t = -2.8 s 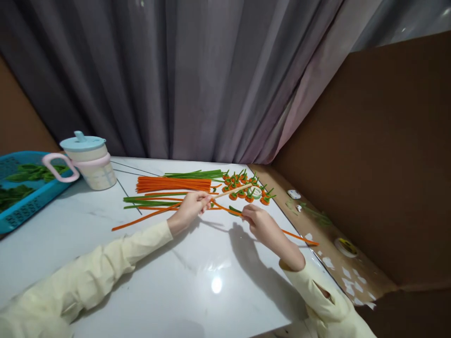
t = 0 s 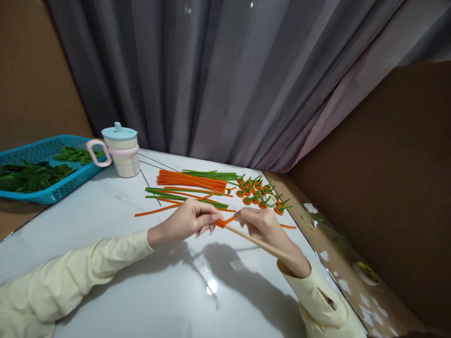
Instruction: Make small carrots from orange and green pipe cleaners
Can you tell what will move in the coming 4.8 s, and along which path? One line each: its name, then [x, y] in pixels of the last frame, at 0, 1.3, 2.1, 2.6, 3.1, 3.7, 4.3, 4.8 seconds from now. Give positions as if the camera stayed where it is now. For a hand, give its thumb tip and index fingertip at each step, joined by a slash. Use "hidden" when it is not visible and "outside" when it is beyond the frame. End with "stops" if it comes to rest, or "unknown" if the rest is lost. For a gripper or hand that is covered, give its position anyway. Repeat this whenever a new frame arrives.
wooden stick: [247, 237] [240, 189] [220, 214] [235, 242] [237, 249] [241, 255] [247, 222] [244, 214]
orange pipe cleaner: [243, 217] [223, 200] [272, 217] [224, 231] [224, 236] [226, 238] [249, 253] [240, 262]
left hand: [221, 217]/[219, 227] [216, 200]/[220, 196] [200, 219]/[217, 222] [208, 221]/[224, 234] [225, 238]/[218, 242] [226, 238]/[216, 248] [221, 214]/[226, 217] [220, 215]/[225, 219]
right hand: [252, 222]/[234, 225] [231, 205]/[225, 211] [236, 226]/[228, 228] [224, 231]/[227, 242] [222, 235]/[232, 248] [229, 233]/[228, 245] [227, 221]/[221, 234] [223, 225]/[216, 239]

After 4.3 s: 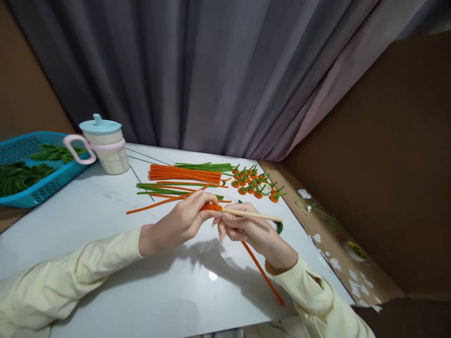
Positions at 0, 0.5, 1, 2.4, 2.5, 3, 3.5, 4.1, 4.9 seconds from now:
wooden stick: [241, 213] [239, 204] [235, 239] [234, 203] [232, 206] [238, 235] [227, 204] [235, 209] [233, 219]
orange pipe cleaner: [244, 244] [236, 254] [225, 223] [221, 205] [219, 207] [219, 222] [219, 209] [218, 208] [222, 216]
left hand: [213, 206]/[219, 209] [213, 207]/[219, 211] [206, 223]/[216, 233] [213, 201]/[216, 206] [208, 206]/[220, 205] [218, 216]/[218, 226] [200, 207]/[221, 207] [214, 203]/[221, 208] [218, 211]/[226, 215]
right hand: [220, 213]/[214, 227] [217, 217]/[211, 232] [244, 222]/[229, 230] [230, 220]/[217, 215] [229, 225]/[219, 222] [232, 215]/[223, 226] [227, 226]/[218, 231] [222, 211]/[221, 226] [230, 214]/[229, 227]

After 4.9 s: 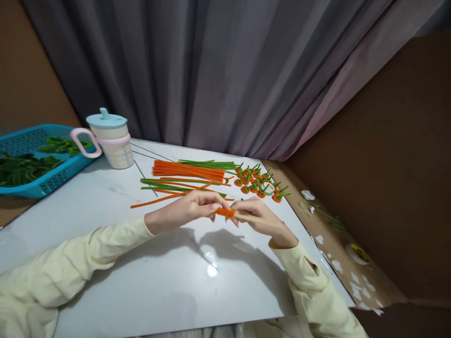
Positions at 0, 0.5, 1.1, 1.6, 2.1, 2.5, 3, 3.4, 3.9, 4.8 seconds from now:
wooden stick: [236, 216] [231, 202] [232, 202] [228, 228] [222, 196] [219, 201] [216, 194] [212, 209] [217, 186] [229, 183]
orange pipe cleaner: [225, 212] [224, 203] [224, 201] [221, 221] [218, 196] [210, 196] [213, 194] [205, 202] [214, 186] [217, 185]
left hand: [221, 207]/[230, 211] [204, 204]/[224, 204] [208, 199]/[225, 198] [208, 211]/[219, 221] [199, 198]/[212, 200] [205, 190]/[205, 200] [197, 200]/[205, 201] [199, 196]/[200, 204] [195, 190]/[210, 189] [211, 186]/[207, 189]
right hand: [233, 211]/[232, 224] [233, 216]/[225, 221] [226, 207]/[222, 220] [243, 220]/[229, 225] [219, 204]/[215, 214] [219, 199]/[219, 206] [210, 198]/[209, 207] [219, 208]/[215, 215] [217, 188]/[211, 200] [230, 184]/[226, 194]

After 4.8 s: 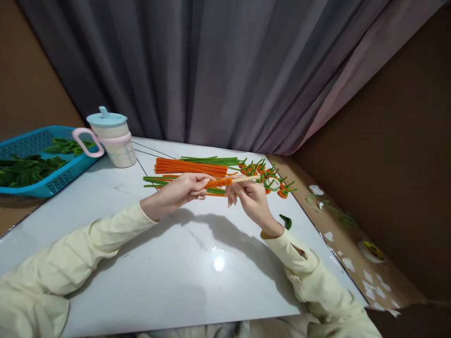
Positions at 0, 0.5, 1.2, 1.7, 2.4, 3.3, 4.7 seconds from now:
wooden stick: [232, 180] [227, 179] [221, 192] [222, 201] [223, 210] [228, 206] [225, 201]
orange pipe cleaner: [219, 182] [219, 179] [218, 192] [221, 201] [216, 205] [220, 204] [221, 200]
left hand: [213, 183]/[209, 187] [200, 180]/[215, 179] [215, 197]/[214, 196] [212, 204]/[213, 209] [206, 195]/[211, 203] [205, 195]/[217, 203] [212, 195]/[221, 199]
right hand: [233, 182]/[229, 192] [226, 183]/[226, 189] [221, 196]/[222, 197] [217, 201]/[226, 208] [212, 215]/[217, 210] [221, 207]/[225, 205] [231, 204]/[221, 193]

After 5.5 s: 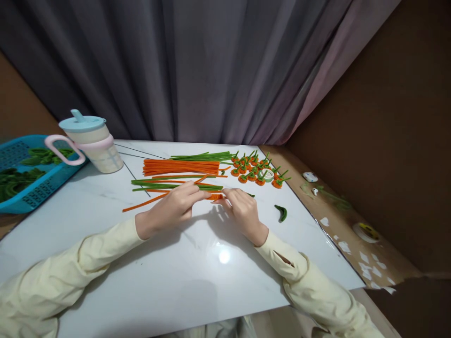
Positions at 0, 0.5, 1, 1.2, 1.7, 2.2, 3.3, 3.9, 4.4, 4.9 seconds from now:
wooden stick: [218, 197] [219, 204] [211, 198] [209, 197] [207, 198] [208, 189] [196, 188] [191, 191] [194, 193] [196, 191]
orange pipe cleaner: [215, 197] [215, 204] [211, 197] [208, 195] [207, 198] [212, 199] [206, 188] [201, 191] [204, 193] [205, 193]
left hand: [191, 198]/[213, 199] [192, 200]/[211, 207] [209, 183]/[209, 174] [205, 176]/[213, 180] [211, 177]/[219, 185] [221, 188]/[226, 195] [205, 179]/[214, 183] [200, 177]/[214, 182] [204, 182]/[217, 188] [206, 182]/[215, 181]
right hand: [218, 199]/[219, 194] [217, 205]/[220, 210] [216, 203]/[216, 210] [212, 206]/[212, 211] [207, 206]/[209, 222] [213, 199]/[213, 213] [208, 187]/[206, 196] [206, 190]/[203, 197] [207, 192]/[206, 200] [207, 192]/[207, 202]

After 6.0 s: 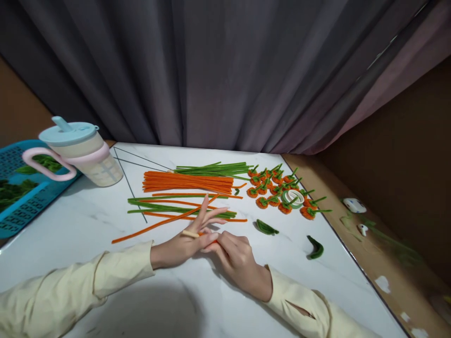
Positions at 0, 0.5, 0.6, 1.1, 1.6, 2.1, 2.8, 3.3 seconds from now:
left hand: [213, 233]/[210, 195] [209, 233]/[233, 226] [210, 234]/[233, 226] [213, 234]/[235, 233] [214, 231]/[233, 225] [213, 233]/[231, 226] stops
right hand: [212, 244]/[211, 248] [212, 244]/[207, 253] [212, 246]/[208, 253] [213, 249]/[212, 257] [210, 247]/[214, 248] [209, 246]/[218, 255] [212, 245]/[215, 253] [214, 247]/[214, 250]

